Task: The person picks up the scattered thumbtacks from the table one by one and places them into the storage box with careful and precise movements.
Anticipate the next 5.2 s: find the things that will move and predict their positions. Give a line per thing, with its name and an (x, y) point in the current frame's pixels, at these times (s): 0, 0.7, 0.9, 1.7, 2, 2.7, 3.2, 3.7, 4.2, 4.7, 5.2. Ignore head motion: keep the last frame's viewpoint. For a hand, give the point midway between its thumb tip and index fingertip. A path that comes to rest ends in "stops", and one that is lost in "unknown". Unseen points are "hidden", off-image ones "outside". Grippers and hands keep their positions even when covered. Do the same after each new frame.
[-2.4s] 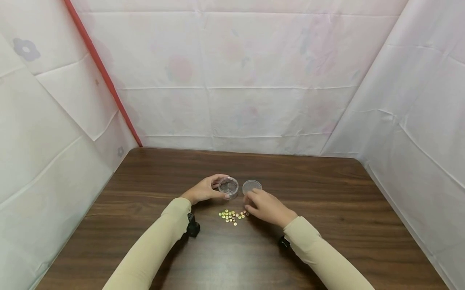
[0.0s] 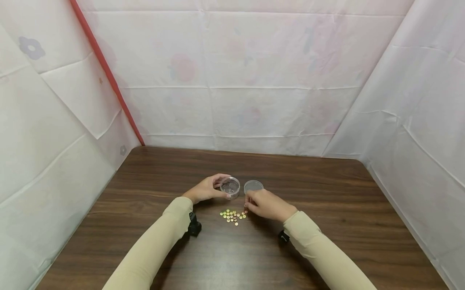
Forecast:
gold thumbtack: (245, 205) (237, 188) (235, 187) (232, 186) hidden hidden hidden hidden hidden hidden hidden
gold thumbtack: (246, 212) (246, 212) (246, 212) (246, 212) (246, 212) (246, 212) (246, 211) (245, 211) (245, 210) (245, 209) (241, 193)
right hand: (240, 206) (231, 188) (228, 188) stops

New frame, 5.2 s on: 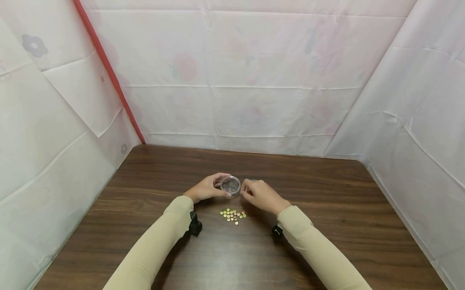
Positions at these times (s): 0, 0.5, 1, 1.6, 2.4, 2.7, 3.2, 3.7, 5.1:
gold thumbtack: (241, 193) (238, 187) (236, 184) hidden hidden hidden hidden hidden hidden
gold thumbtack: (245, 216) (245, 216) (245, 216) (245, 216) (245, 216) (245, 216) (245, 216) (246, 214) (241, 188)
right hand: (235, 193) (232, 187) (230, 184) (235, 187) (239, 210) (239, 216) (240, 216) (241, 214) (235, 189)

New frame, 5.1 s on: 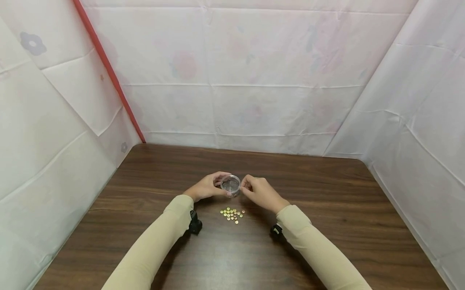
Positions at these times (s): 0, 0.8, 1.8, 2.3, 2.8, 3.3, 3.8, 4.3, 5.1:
gold thumbtack: (243, 212) (243, 212) (243, 212) (243, 212) (243, 212) (242, 212) (243, 210) (244, 209) (239, 187)
right hand: (235, 189) (229, 186) (233, 194) (235, 207) (237, 213) (238, 212) (237, 210) (238, 208) (233, 189)

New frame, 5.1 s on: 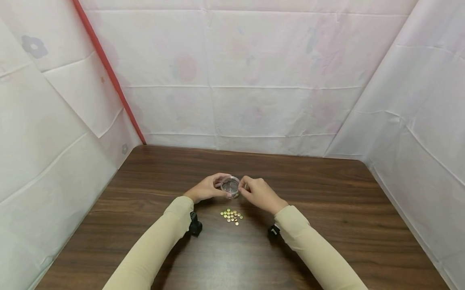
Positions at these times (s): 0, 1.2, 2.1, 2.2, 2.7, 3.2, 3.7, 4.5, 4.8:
gold thumbtack: (241, 217) (241, 217) (241, 217) (241, 217) (241, 217) (240, 216) (240, 216) (240, 213) (239, 205)
right hand: (233, 190) (231, 187) (231, 200) (231, 201) (233, 212) (235, 216) (235, 217) (235, 213) (232, 206)

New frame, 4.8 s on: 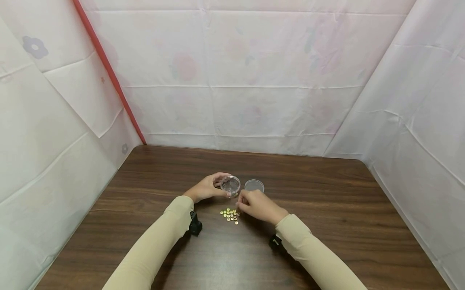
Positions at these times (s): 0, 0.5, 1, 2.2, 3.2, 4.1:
gold thumbtack: (238, 205) (236, 191) (234, 187) (234, 189) hidden hidden
right hand: (232, 205) (230, 192) (228, 189) (228, 190) (231, 211) (233, 214)

